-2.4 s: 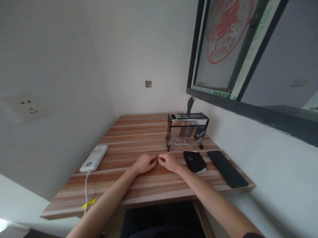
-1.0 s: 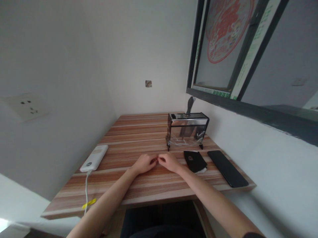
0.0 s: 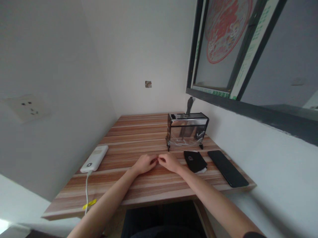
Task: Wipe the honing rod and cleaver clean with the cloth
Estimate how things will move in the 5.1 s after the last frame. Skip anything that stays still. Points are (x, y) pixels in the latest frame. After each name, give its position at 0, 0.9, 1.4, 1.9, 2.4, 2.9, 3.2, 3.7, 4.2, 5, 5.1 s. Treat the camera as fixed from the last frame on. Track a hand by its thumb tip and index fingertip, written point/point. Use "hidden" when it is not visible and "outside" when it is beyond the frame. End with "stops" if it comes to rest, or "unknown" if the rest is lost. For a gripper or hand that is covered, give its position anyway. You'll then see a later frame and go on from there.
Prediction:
steel and clear plastic knife holder: (187, 129) (187, 129) (187, 129) (187, 129) (187, 129) (187, 129) (188, 129) (188, 129) (175, 121) (131, 127) (130, 128)
left hand: (156, 161)/(157, 163) (156, 161)/(157, 163) (157, 161)/(159, 163) (163, 142)/(164, 138) (173, 136)/(167, 121) (174, 137)/(172, 123) (174, 136)/(173, 125) (174, 135)/(173, 125) (159, 127)/(160, 118) (116, 132)/(121, 126) (114, 133)/(119, 127)
right hand: (159, 160)/(161, 164) (159, 160)/(160, 164) (160, 157)/(161, 162) (204, 127)/(202, 133) (203, 129)/(202, 122) (204, 134)/(198, 127) (204, 135)/(198, 129) (203, 134)/(198, 127) (190, 127)/(187, 119) (148, 130)/(147, 121) (147, 131)/(146, 122)

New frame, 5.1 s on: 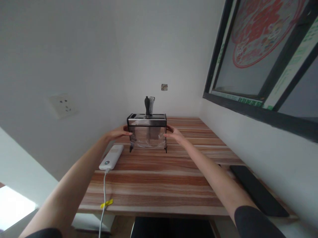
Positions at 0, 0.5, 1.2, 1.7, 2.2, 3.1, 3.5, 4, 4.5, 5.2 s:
black folded cloth: (221, 175) (221, 175) (221, 175) (221, 175) (221, 175) (196, 173) (147, 165) (148, 165) (143, 167) (140, 167)
left hand: (133, 134)/(137, 129) (132, 136)/(136, 129) (130, 137)/(133, 131) (131, 137)/(132, 128) (163, 138)/(166, 135) (189, 160)/(192, 157) (139, 157)/(142, 153) (149, 166)/(150, 157) (138, 173)/(149, 166) (175, 166)/(176, 169)
right hand: (164, 135)/(163, 125) (162, 137)/(162, 126) (160, 138)/(159, 126) (161, 139)/(161, 126) (205, 151)/(202, 149) (205, 177)/(201, 165) (196, 173)/(192, 172) (196, 173)/(192, 174) (194, 172)/(189, 173) (179, 156)/(179, 161)

